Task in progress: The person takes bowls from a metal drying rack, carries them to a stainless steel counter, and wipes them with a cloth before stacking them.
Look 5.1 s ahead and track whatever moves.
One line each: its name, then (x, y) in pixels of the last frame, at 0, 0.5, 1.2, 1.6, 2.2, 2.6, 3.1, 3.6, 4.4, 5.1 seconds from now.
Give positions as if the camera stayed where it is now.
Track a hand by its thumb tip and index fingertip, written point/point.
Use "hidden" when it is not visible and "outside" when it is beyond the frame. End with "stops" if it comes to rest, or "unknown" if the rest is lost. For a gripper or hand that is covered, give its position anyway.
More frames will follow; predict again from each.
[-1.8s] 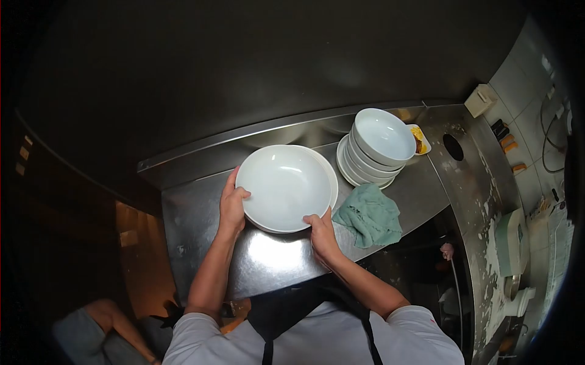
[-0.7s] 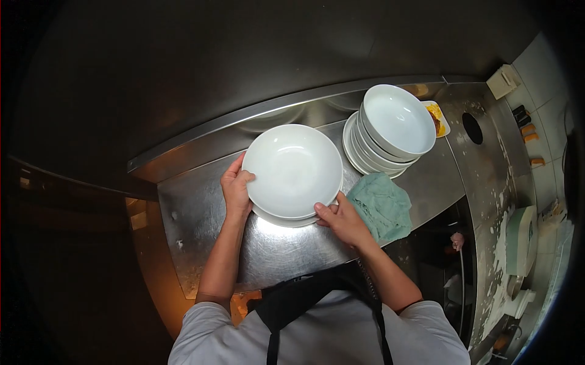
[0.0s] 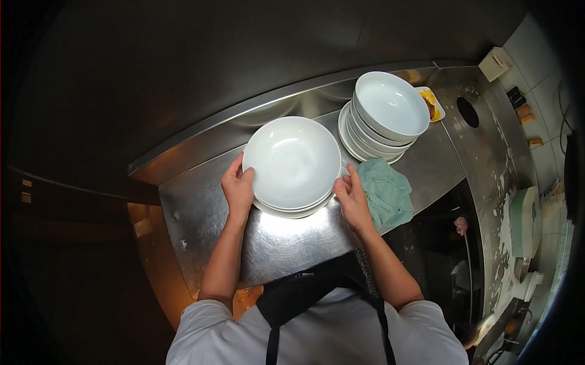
stack of shallow white dishes: (292, 165) (282, 173) (191, 204) stops
green cloth: (386, 193) (386, 193) (386, 193) (378, 188) (426, 182) (449, 153) (441, 50) (363, 152) (311, 187) (308, 191)
deep white bowl: (391, 107) (391, 107) (391, 107) (391, 107) (395, 104) (409, 102) (419, 85) (305, 167) (323, 206) (323, 204)
left hand: (251, 170)/(243, 152) (243, 190)/(233, 169) (167, 230)/(165, 221) (267, 240)/(243, 206) (404, 144)/(391, 127) (427, 126)/(409, 118) (467, 130)/(446, 115) (341, 213)/(313, 219) (328, 248)/(314, 245) (336, 243)/(314, 234)
right hand: (334, 181)/(349, 168) (318, 181)/(317, 163) (221, 197)/(240, 177) (345, 199)/(369, 177) (451, 177)/(440, 167) (481, 161)/(467, 144) (466, 74)/(439, 51) (384, 137)/(359, 134) (331, 208)/(313, 193) (323, 216)/(307, 190)

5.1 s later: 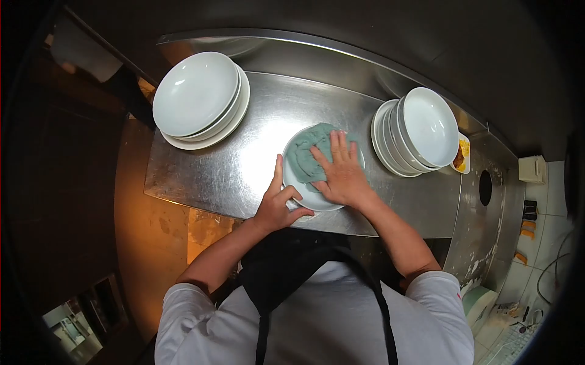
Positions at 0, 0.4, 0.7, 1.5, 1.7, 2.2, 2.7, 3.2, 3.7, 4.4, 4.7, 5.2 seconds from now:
green cloth: (314, 151) (301, 163) (369, 178) (471, 225) (486, 212) (482, 163) (456, 239) (408, 202) (370, 192) (344, 183) (349, 200) (437, 235)
deep white bowl: (323, 170) (321, 158) (314, 120) stops
deep white bowl: (429, 128) (429, 128) (429, 128) (438, 136) (454, 139) (501, 162) (389, 212) (353, 202) (353, 197) (357, 198) (362, 197) (365, 208)
left hand: (312, 214)/(298, 193) (313, 197)/(274, 155) (305, 167)/(290, 137) (438, 170)/(429, 154) (464, 159)/(447, 148) (483, 246)/(479, 231) (372, 262)/(357, 246) (325, 239)/(319, 227) (320, 231)/(316, 219) (327, 229)/(329, 192) (330, 234)/(331, 177) (346, 244)/(344, 234)
right hand: (316, 182)/(316, 148) (306, 159)/(297, 157) (395, 174)/(364, 155) (473, 240)/(474, 216) (465, 223)/(469, 200) (499, 184)/(492, 160) (469, 248)/(468, 223) (382, 215)/(403, 191) (356, 217)/(365, 204) (330, 210)/(337, 185) (363, 190)/(341, 181) (427, 252)/(430, 231)

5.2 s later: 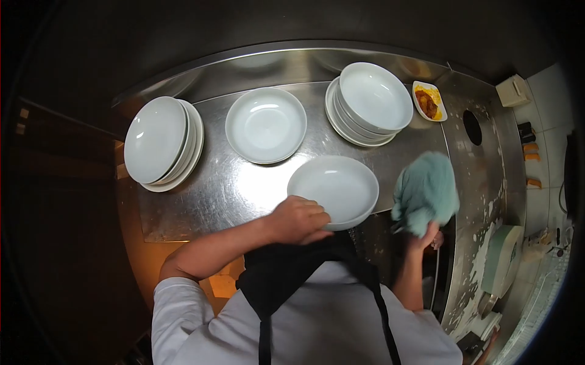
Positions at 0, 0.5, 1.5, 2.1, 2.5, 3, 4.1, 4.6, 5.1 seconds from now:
green cloth: (425, 193) (337, 230) (452, 150) (367, 76) (376, 108) (469, 140) (388, 118) (437, 136) (445, 112)
deep white bowl: (333, 192) (335, 156) (270, 117) (270, 117) (270, 117) (270, 117) hidden hidden hidden
deep white bowl: (376, 98) (376, 98) (376, 98) (379, 100) (382, 96) (381, 101) (289, 109) (260, 112) (265, 111)
left hand: (327, 232)/(321, 223) (345, 218)/(331, 212) (359, 159)/(360, 123) (387, 133)/(383, 133) (381, 132)/(387, 107) (387, 134)/(374, 119) (312, 176)/(284, 171) (288, 154)/(270, 155) (360, 167)/(357, 137)
right hand: (421, 214)/(419, 190) (337, 199)/(328, 175) (468, 153)/(454, 135) (379, 96)/(368, 79) (376, 83)/(358, 92) (483, 144)/(475, 125) (423, 105)/(397, 84) (472, 146)/(457, 116) (451, 117)/(443, 106)

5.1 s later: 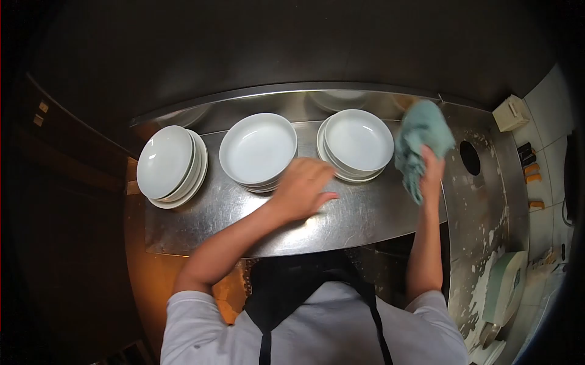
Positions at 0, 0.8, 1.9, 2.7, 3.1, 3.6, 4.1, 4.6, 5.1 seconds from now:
green cloth: (422, 143) (359, 138) (452, 161) (292, 162) (389, 130) (401, 169) (408, 148) (340, 166) (352, 182)
deep white bowl: (358, 141) (359, 134) (364, 145) (380, 119) (269, 130) (252, 142) stops
left hand: (335, 198)/(333, 171) (367, 175)/(361, 151) (355, 170)/(347, 160) (388, 191)/(374, 182) (280, 187)/(259, 183) (270, 180)/(253, 177) (354, 205)/(351, 185) (345, 207)/(339, 202) (351, 208)/(342, 190)
right hand: (427, 147)/(421, 138) (359, 155)/(361, 147) (468, 165)/(458, 148) (386, 154)/(360, 138) (428, 137)/(407, 113) (438, 176)/(422, 153) (431, 138)/(418, 127) (345, 184)/(332, 163) (346, 187)/(350, 181)

